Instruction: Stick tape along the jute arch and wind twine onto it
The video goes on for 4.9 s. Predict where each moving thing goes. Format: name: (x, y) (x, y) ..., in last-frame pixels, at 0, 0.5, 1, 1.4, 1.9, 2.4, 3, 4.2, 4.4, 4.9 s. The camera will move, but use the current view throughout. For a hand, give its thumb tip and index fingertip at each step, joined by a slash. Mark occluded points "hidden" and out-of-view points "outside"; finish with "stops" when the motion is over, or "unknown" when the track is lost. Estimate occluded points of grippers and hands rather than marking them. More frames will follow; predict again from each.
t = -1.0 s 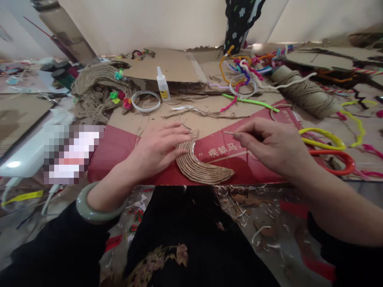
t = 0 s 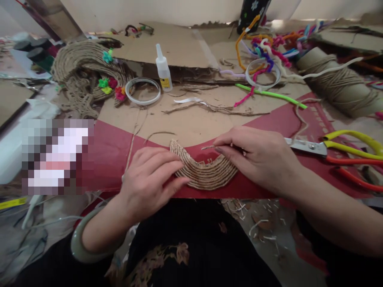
short piece of jute twine: (208, 147) (202, 151) (194, 154) (190, 156) (190, 157) (189, 158) (192, 159) hidden hidden hidden
left hand: (190, 175)/(186, 168) (186, 164)/(186, 154) (184, 167)/(183, 158) (185, 169)/(186, 160) (185, 170)/(187, 154) (185, 168)/(186, 158) (185, 169)/(186, 158) (188, 168)/(187, 159) (188, 170)/(187, 160) (186, 159)/(189, 154)
right hand: (218, 145)/(209, 147) (212, 149)/(207, 149) (202, 151)/(200, 153) (201, 155)/(198, 155) (198, 159)/(194, 158) (197, 160)/(194, 161) (204, 160)/(200, 160) (208, 160)/(201, 166) (205, 162)/(201, 166) (202, 161)/(204, 162)

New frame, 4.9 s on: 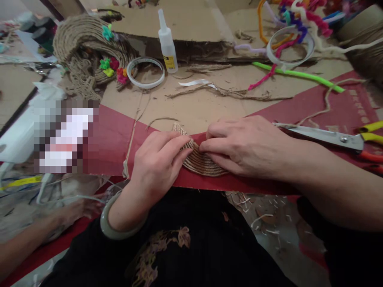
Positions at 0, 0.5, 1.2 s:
left hand: (188, 148)/(191, 142) (196, 158)/(197, 146) (203, 167)/(199, 151)
right hand: (205, 151)/(208, 152) (211, 149)/(208, 153) (214, 146)/(211, 153)

